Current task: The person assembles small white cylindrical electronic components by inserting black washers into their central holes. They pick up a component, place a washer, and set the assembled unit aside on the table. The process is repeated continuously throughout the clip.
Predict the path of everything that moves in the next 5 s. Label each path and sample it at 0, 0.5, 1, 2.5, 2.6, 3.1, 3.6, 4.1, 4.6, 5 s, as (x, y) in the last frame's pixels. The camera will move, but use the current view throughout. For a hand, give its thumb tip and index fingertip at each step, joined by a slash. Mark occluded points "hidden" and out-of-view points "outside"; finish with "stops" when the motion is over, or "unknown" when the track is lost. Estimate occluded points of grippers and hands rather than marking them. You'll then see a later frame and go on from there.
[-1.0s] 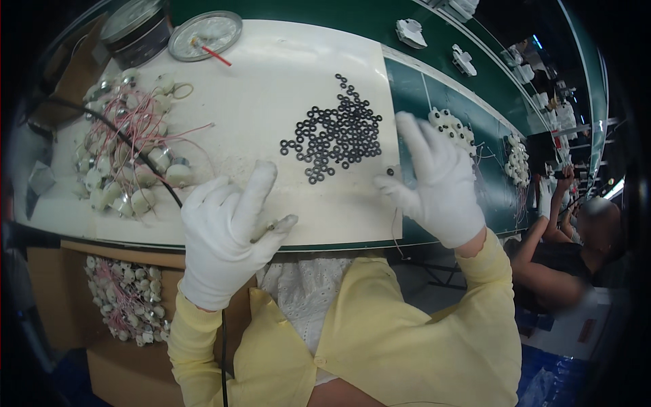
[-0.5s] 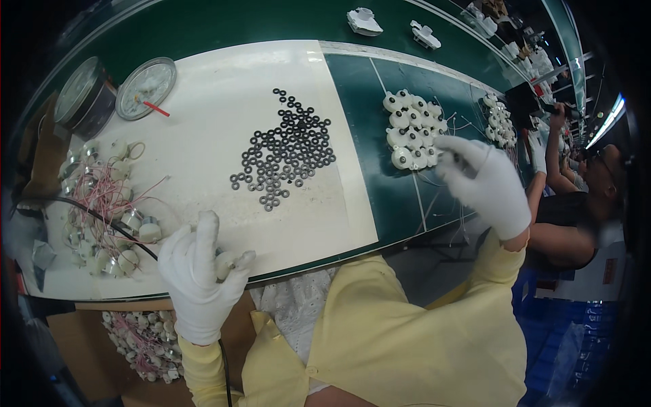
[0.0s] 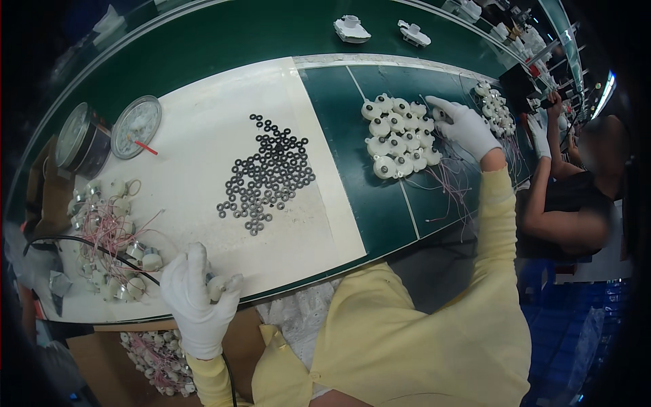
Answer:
white cylindrical component with wires: (216, 288) (216, 289) (217, 288) hidden hidden (325, 202) (323, 191) (303, 197) (328, 221) (346, 197)
left hand: (226, 281)/(196, 241) (226, 283)/(197, 244) (231, 280)/(197, 241) (128, 161)/(121, 171) (134, 164)/(126, 179) (195, 245)/(186, 231) (218, 257)/(189, 234) (234, 260)/(209, 257) (235, 261)/(209, 249) (232, 262)/(209, 249)
right hand: (440, 126)/(429, 99) (434, 108)/(431, 101) (430, 111)/(427, 108) (339, 167)/(298, 178) (327, 222)/(311, 193) (323, 204)/(310, 188) (325, 197)/(313, 177) (306, 203)/(295, 186) (337, 226)/(319, 209) (350, 184)/(348, 174)

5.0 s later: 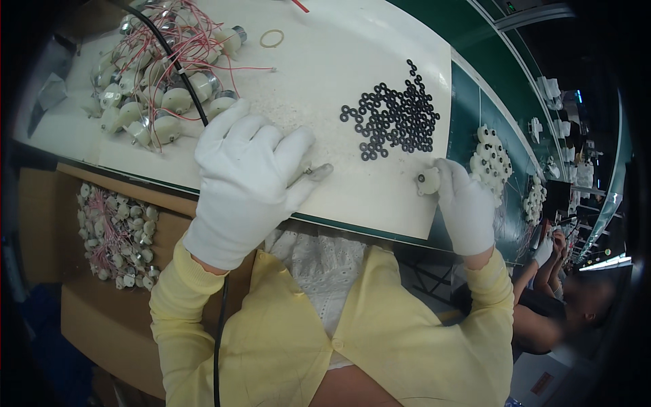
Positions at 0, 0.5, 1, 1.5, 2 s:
white cylindrical component with wires: (427, 181) (442, 183) (436, 185) (512, 197) (500, 187)
white cylindrical component with wires: hidden (277, 171) (260, 169) (253, 168) (252, 166)
left hand: (309, 170)/(300, 140) (301, 164)/(299, 135) (292, 159)/(295, 134) stops
right hand: (439, 173)/(441, 165) (417, 184)/(441, 167) (420, 193)/(441, 165) (502, 199)/(512, 185) (494, 193)/(501, 190)

